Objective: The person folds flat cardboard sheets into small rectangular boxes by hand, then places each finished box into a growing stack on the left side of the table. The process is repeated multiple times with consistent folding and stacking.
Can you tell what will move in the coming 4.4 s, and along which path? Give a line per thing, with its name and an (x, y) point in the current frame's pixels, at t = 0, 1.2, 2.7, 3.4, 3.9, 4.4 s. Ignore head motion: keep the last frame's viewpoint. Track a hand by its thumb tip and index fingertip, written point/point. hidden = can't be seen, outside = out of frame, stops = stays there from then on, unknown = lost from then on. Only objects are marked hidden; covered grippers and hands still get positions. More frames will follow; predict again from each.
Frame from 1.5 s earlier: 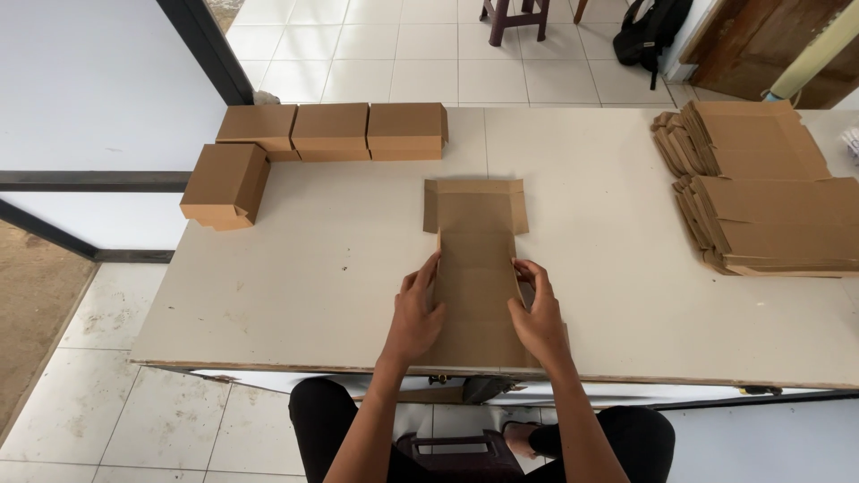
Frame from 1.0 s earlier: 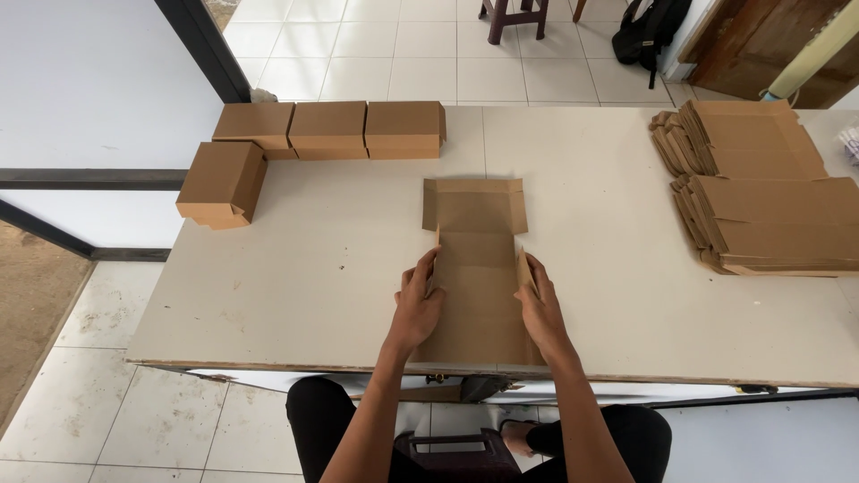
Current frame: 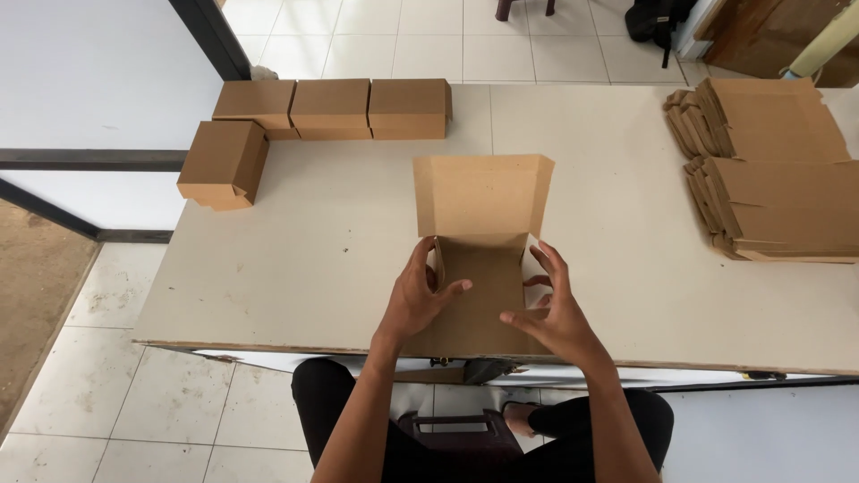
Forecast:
left hand: (469, 287)/(437, 241) (451, 285)/(439, 248) (449, 304)/(437, 255) (429, 258)/(438, 255) (408, 272)/(443, 236) (445, 316)/(442, 249)
right hand: (497, 319)/(545, 242) (531, 287)/(568, 267) (531, 270)/(521, 238) (529, 264)/(557, 238) (555, 259)/(529, 239) (514, 274)/(515, 232)

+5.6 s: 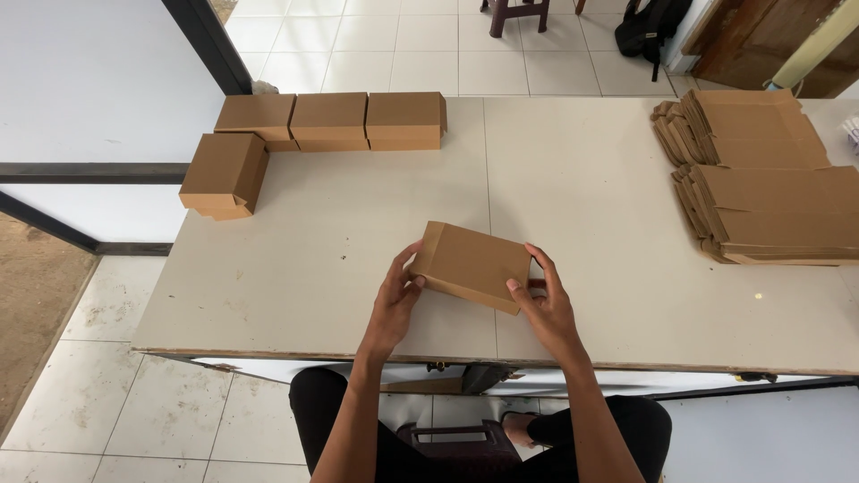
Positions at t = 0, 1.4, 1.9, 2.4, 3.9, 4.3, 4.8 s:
left hand: (418, 281)/(419, 243) (420, 260)/(422, 240) (434, 260)/(418, 230) (498, 314)/(463, 243) (439, 288)/(439, 257) (440, 285)/(449, 256) (438, 284)/(451, 260)
right hand: (508, 282)/(525, 247) (508, 288)/(528, 252) (506, 293)/(525, 252) (508, 294)/(515, 260) (515, 290)/(524, 251) (518, 289)/(509, 261) (520, 286)/(510, 261)

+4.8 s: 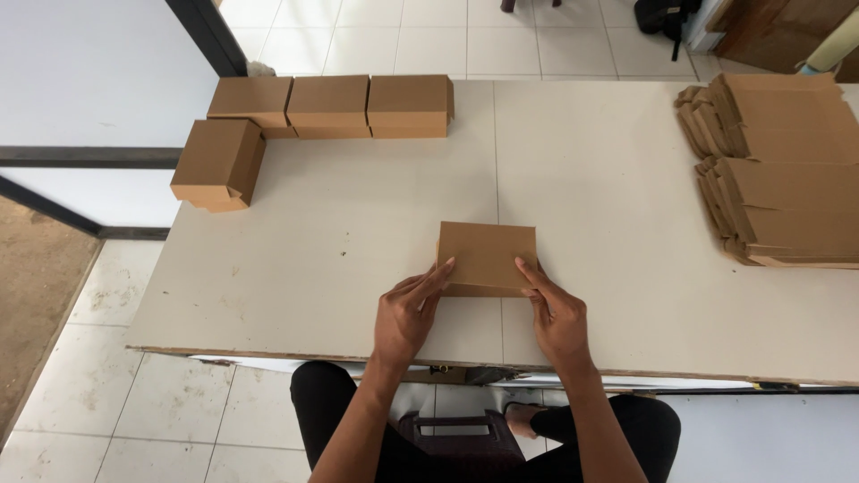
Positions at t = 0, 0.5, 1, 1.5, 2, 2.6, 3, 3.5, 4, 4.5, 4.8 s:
brown cardboard box blank: (487, 258) (490, 262) (466, 261) (193, 268) (182, 249) (183, 242) (263, 270) (489, 274) (490, 264) stops
left hand: (442, 287)/(457, 262) (458, 309)/(467, 254) (440, 310)/(442, 265) (225, 308)/(185, 284) (212, 288)/(170, 267) (206, 278)/(173, 256) (269, 328)/(238, 299) (457, 311)/(474, 261) (450, 293)/(458, 248) (451, 292)/(467, 259) (451, 291)/(470, 261)
right hand: (530, 290)/(519, 264) (540, 286)/(523, 264) (527, 293)/(567, 242) (547, 289)/(551, 250) (545, 291)/(539, 261) (541, 291)/(534, 264) (537, 286)/(537, 260) (530, 297)/(527, 257) (532, 297)/(540, 254) stops

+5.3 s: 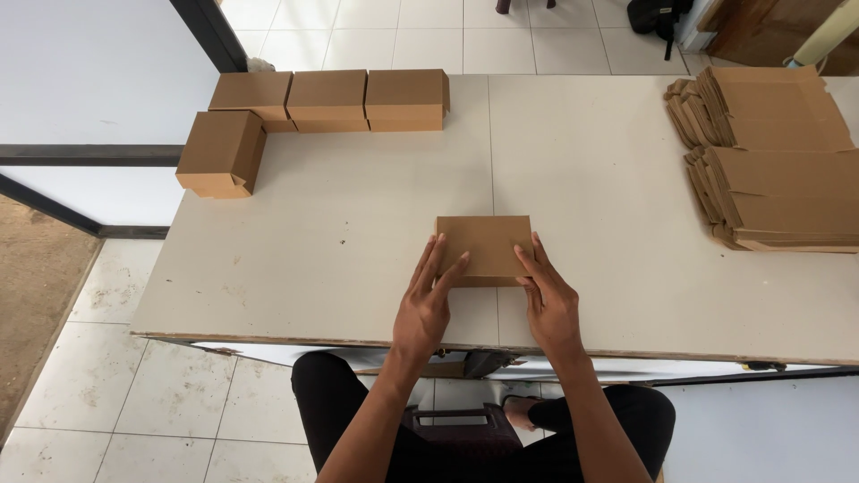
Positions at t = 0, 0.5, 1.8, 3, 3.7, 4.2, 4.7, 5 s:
brown cardboard box blank: (483, 250) (483, 250) (482, 253) (195, 224) stops
brown cardboard box blank: (797, 192) (797, 192) (797, 192) (797, 192) (797, 192) (818, 194) (825, 188) (711, 187)
left hand: (447, 279)/(470, 260) (463, 274)/(472, 261) (453, 305)/(449, 238) (216, 256)/(159, 240) (288, 269)/(259, 252) (374, 276)/(365, 253) (368, 277)/(361, 254) (365, 277)/(360, 256)
right hand: (523, 277)/(515, 247) (527, 276)/(510, 252) (593, 266)/(586, 238) (569, 267)/(556, 253) (579, 264)/(578, 248) (747, 241)/(751, 222) (850, 189)/(842, 193) (636, 232)/(621, 215)

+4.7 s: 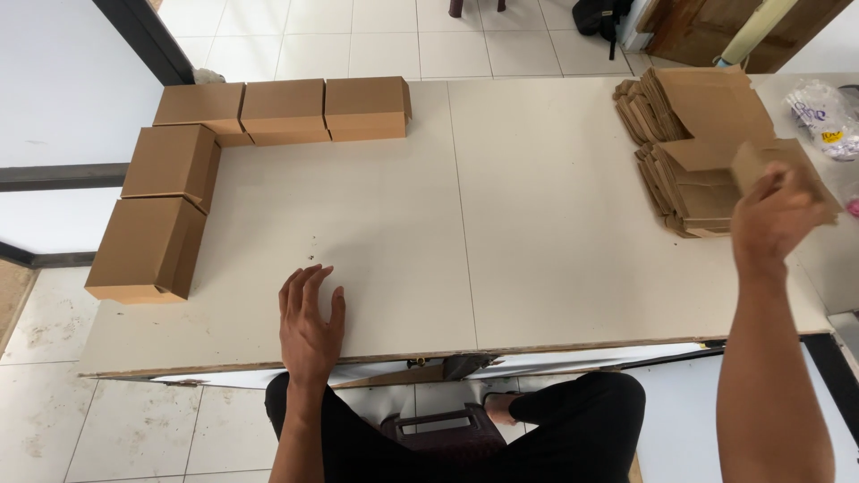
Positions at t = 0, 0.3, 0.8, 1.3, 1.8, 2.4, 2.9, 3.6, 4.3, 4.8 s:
brown cardboard box blank: (754, 177) (652, 185) (471, 250) (453, 260) (454, 250) (436, 232) (443, 238) (431, 237) (428, 239) (423, 239)
left hand: (336, 291)/(327, 269) (334, 291)/(327, 270) (336, 290)/(336, 270) (430, 268)/(432, 252) (442, 231)/(441, 202) (439, 223)/(436, 195) stops
right hand: (775, 177)/(769, 181) (594, 230)/(579, 214) (470, 323)/(461, 290) (500, 268)/(499, 243) (476, 205)/(491, 193) (452, 238)/(452, 222) (473, 174)/(483, 162) (498, 234)/(514, 217) (474, 268)/(476, 246) (478, 282)/(483, 262)

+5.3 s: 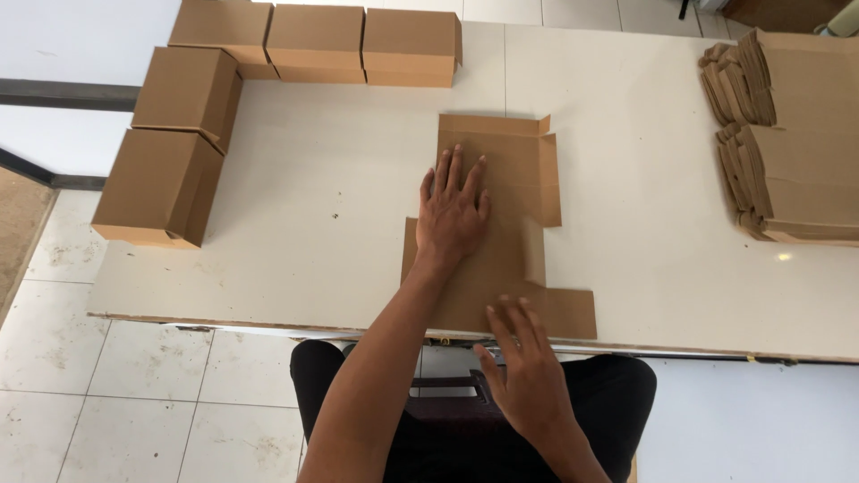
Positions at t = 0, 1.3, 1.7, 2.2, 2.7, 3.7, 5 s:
left hand: (485, 194)/(481, 158) (486, 184)/(485, 151) (485, 182)/(484, 150) (480, 182)/(484, 163) (420, 305)/(404, 278) (509, 340)/(501, 299) (534, 312)/(540, 275)
right hand: (477, 350)/(490, 309) (543, 308)/(551, 287) (483, 354)/(515, 308) (523, 308)/(532, 279) (530, 307)/(533, 274) stops

